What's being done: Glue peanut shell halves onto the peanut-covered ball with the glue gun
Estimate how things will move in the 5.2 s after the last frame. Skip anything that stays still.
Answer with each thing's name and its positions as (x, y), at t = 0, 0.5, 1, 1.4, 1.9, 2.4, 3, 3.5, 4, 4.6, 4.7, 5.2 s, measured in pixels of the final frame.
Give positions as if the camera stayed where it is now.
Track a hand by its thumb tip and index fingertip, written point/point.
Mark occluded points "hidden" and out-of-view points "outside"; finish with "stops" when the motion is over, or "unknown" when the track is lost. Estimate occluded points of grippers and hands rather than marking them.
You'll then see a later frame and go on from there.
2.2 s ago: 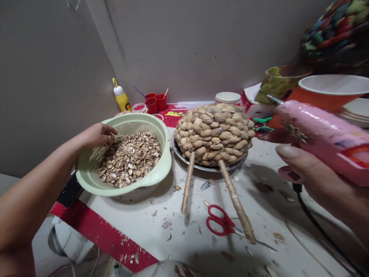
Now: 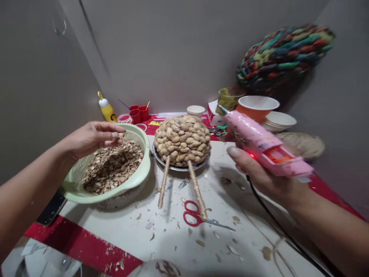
pink hot glue gun: (259, 142) outside outside (316, 103) (282, 105) (296, 103) hidden (324, 211) (297, 204) (294, 200) (295, 200) (299, 198)
peanut shell half: (122, 135) (193, 159) (274, 182) (226, 139) (208, 137) (215, 144) (205, 142) (210, 142) (215, 144) stops
left hand: (121, 138)/(123, 133) (199, 168)/(191, 143) (292, 195)/(269, 163) (231, 149)/(222, 118) (216, 143)/(197, 122) (226, 152)/(203, 130) (209, 146)/(192, 116) (216, 148)/(192, 116) (216, 151)/(193, 120) (218, 155)/(196, 122) (217, 155)/(195, 122) (213, 152)/(192, 120)
right hand: (223, 147)/(237, 151) (270, 187)/(261, 166) (293, 204)/(292, 191) (273, 121)/(287, 124) (258, 125)/(275, 123) (264, 122)/(271, 123) (325, 235)/(341, 222) (287, 236)/(307, 219) (265, 221)/(290, 211) (264, 209)/(305, 213) (266, 208)/(306, 213) (268, 207)/(303, 211)

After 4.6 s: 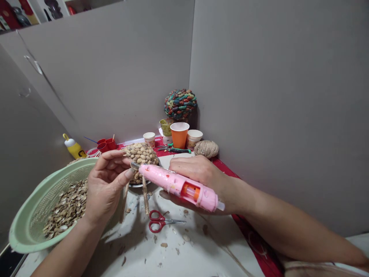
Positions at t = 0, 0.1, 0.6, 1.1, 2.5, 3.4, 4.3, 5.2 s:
pink hot glue gun: (175, 184) (175, 184) (174, 182) (174, 180) (174, 182) (172, 183) (172, 185) (176, 146)
peanut shell half: (133, 165) (133, 165) (133, 165) (132, 164) (126, 161) (133, 164) (131, 163) (115, 162)
left hand: (134, 170)/(123, 155) (134, 170)/(122, 155) (131, 169)/(120, 155) (130, 169)/(119, 154) (126, 166)/(111, 151) (134, 170)/(119, 152) (131, 167)/(115, 151) (115, 164)/(101, 147)
right hand: (165, 193)/(179, 189) (165, 193)/(180, 189) (164, 191)/(178, 188) (164, 189)/(176, 186) (166, 189)/(180, 187) (165, 192)/(179, 189) (167, 193)/(181, 189) (164, 156)/(167, 156)

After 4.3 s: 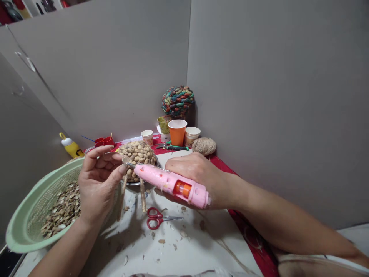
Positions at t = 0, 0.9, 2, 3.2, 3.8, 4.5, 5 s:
pink hot glue gun: (168, 182) (173, 143) (163, 148) (163, 152) stops
peanut shell half: (126, 162) (110, 160) hidden hidden hidden hidden hidden
left hand: (127, 166)/(110, 150) (110, 163)/(95, 146) (133, 172)/(134, 174) (133, 172)/(135, 175) (124, 172)/(126, 172) (134, 171)/(126, 141) (136, 171)/(128, 141)
right hand: (163, 190)/(177, 187) (160, 154)/(164, 154) (154, 156)/(157, 157) (154, 160)/(159, 160) (154, 160)/(158, 161) stops

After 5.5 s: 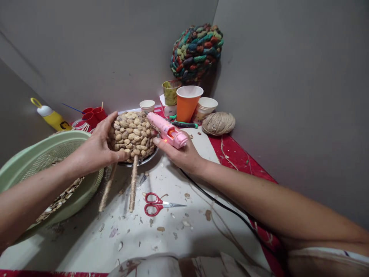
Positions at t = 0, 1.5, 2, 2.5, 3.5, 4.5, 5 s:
pink hot glue gun: (167, 130) (166, 130) (168, 129) (172, 122) hidden (281, 60) (273, 63)
peanut-covered ball with two stick legs: (132, 135) (132, 136) (129, 139) (130, 140) hidden (69, 80) (82, 113)
left hand: (129, 154)/(117, 112) (126, 139)/(117, 114) (75, 157)/(78, 133) (108, 120)/(100, 113) unknown
right hand: (154, 141)/(156, 141) (154, 141)/(155, 141) (153, 140)/(156, 138) (154, 129)/(153, 127) unknown

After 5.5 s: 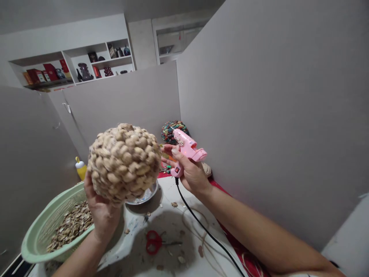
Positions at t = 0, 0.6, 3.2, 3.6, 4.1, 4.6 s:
pink hot glue gun: (186, 148) (168, 162) (170, 164) (166, 164) (173, 157) (170, 161)
peanut-covered ball with two stick legs: (124, 162) (136, 169) (139, 183) stops
left hand: (120, 191)/(96, 166) (120, 167)/(125, 171) (88, 209)/(91, 208) (97, 197)/(100, 197) (72, 207)/(70, 206) (82, 206)/(84, 199)
right hand: (172, 149)/(169, 147) (157, 163)/(156, 161) (159, 170)/(160, 169) (160, 170)/(166, 172) (160, 163)/(162, 164) (156, 166)/(158, 167)

